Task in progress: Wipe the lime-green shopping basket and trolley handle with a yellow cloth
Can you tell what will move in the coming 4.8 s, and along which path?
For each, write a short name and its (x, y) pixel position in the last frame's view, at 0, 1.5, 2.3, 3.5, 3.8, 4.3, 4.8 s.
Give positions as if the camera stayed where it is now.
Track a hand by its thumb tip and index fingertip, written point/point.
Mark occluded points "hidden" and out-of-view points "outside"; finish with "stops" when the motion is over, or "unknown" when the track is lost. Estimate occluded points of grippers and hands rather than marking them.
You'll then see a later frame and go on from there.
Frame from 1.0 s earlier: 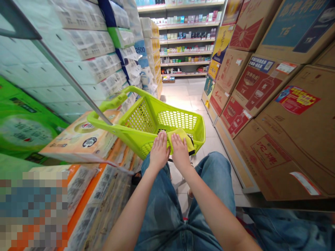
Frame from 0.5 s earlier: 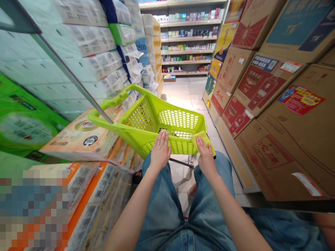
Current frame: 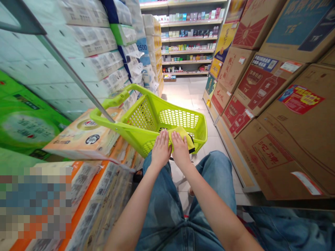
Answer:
yellow cloth: (182, 137) (206, 140) (197, 139) (206, 142) (182, 137) (208, 140) (182, 137)
right hand: (177, 147)/(171, 134) (206, 156)/(200, 137) (198, 155)/(189, 139) (204, 156)/(199, 138) (177, 148)/(171, 135) (206, 155)/(201, 138) (176, 147)/(170, 134)

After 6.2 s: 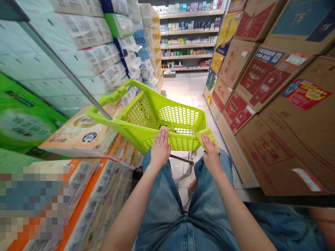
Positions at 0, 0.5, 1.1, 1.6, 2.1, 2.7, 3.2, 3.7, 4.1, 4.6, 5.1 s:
yellow cloth: (207, 137) (183, 135) (208, 140) (188, 135) (203, 138) (199, 136) (190, 135) (201, 137) (193, 136) (201, 137) (186, 135)
right hand: (207, 153)/(201, 136) (178, 146)/(171, 133) (206, 153)/(199, 136) (188, 149)/(178, 134) (200, 151)/(193, 135) (199, 151)/(190, 134) (183, 144)/(178, 131) (199, 149)/(190, 134) (187, 146)/(182, 132) (198, 151)/(191, 134) (180, 144)/(176, 130)

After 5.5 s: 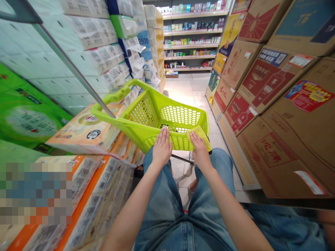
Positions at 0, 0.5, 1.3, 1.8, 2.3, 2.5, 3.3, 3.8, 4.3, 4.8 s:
yellow cloth: (199, 137) (193, 136) (210, 138) (183, 134) (210, 138) (195, 136) (210, 140) (188, 134) (209, 140) (185, 135)
right hand: (197, 150)/(189, 133) (189, 146)/(182, 131) (211, 151)/(204, 135) (176, 142)/(169, 130) (210, 151)/(204, 135) (190, 147)/(183, 131) (207, 151)/(203, 134) (184, 145)/(176, 131) (205, 152)/(203, 134) (180, 145)/(173, 131)

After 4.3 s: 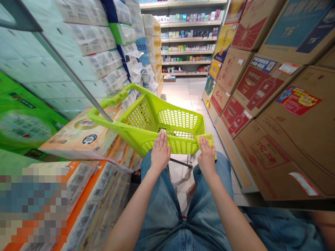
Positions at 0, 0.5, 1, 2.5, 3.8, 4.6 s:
yellow cloth: (206, 143) (183, 138) (206, 143) (192, 140) (206, 144) (206, 142)
right hand: (203, 155)/(200, 138) (178, 149)/(171, 135) (203, 155)/(199, 138) (190, 153)/(181, 137) (204, 155)/(198, 138) (206, 157)/(199, 140)

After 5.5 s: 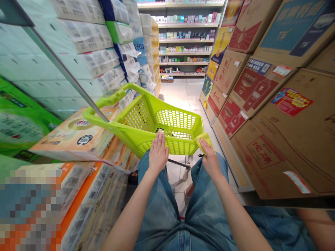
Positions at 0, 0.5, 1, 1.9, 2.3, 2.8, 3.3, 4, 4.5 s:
yellow cloth: (205, 142) (179, 138) (204, 143) (202, 142) (191, 140) (194, 140) (191, 140) (204, 142) (179, 138)
right hand: (206, 157)/(198, 140) (173, 147)/(167, 135) (205, 158)/(196, 141) (201, 156)/(193, 139) (185, 150)/(178, 136) (192, 154)/(183, 139) (186, 150)/(179, 136) (204, 156)/(197, 140) (173, 148)/(166, 136)

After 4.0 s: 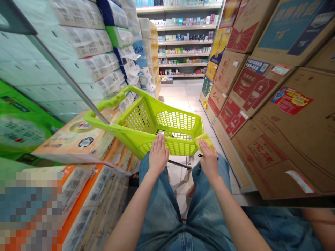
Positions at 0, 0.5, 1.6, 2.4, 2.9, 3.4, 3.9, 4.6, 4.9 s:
yellow cloth: (204, 142) (179, 139) (187, 140) (179, 140) (205, 144) (180, 139) (204, 144) (197, 142) (205, 145)
right hand: (204, 157)/(197, 140) (174, 148)/(166, 137) (185, 155)/(176, 140) (173, 149)/(167, 137) (204, 159)/(200, 141) (173, 150)/(166, 137) (205, 159)/(199, 141) (196, 158)/(187, 141) (202, 158)/(197, 141)

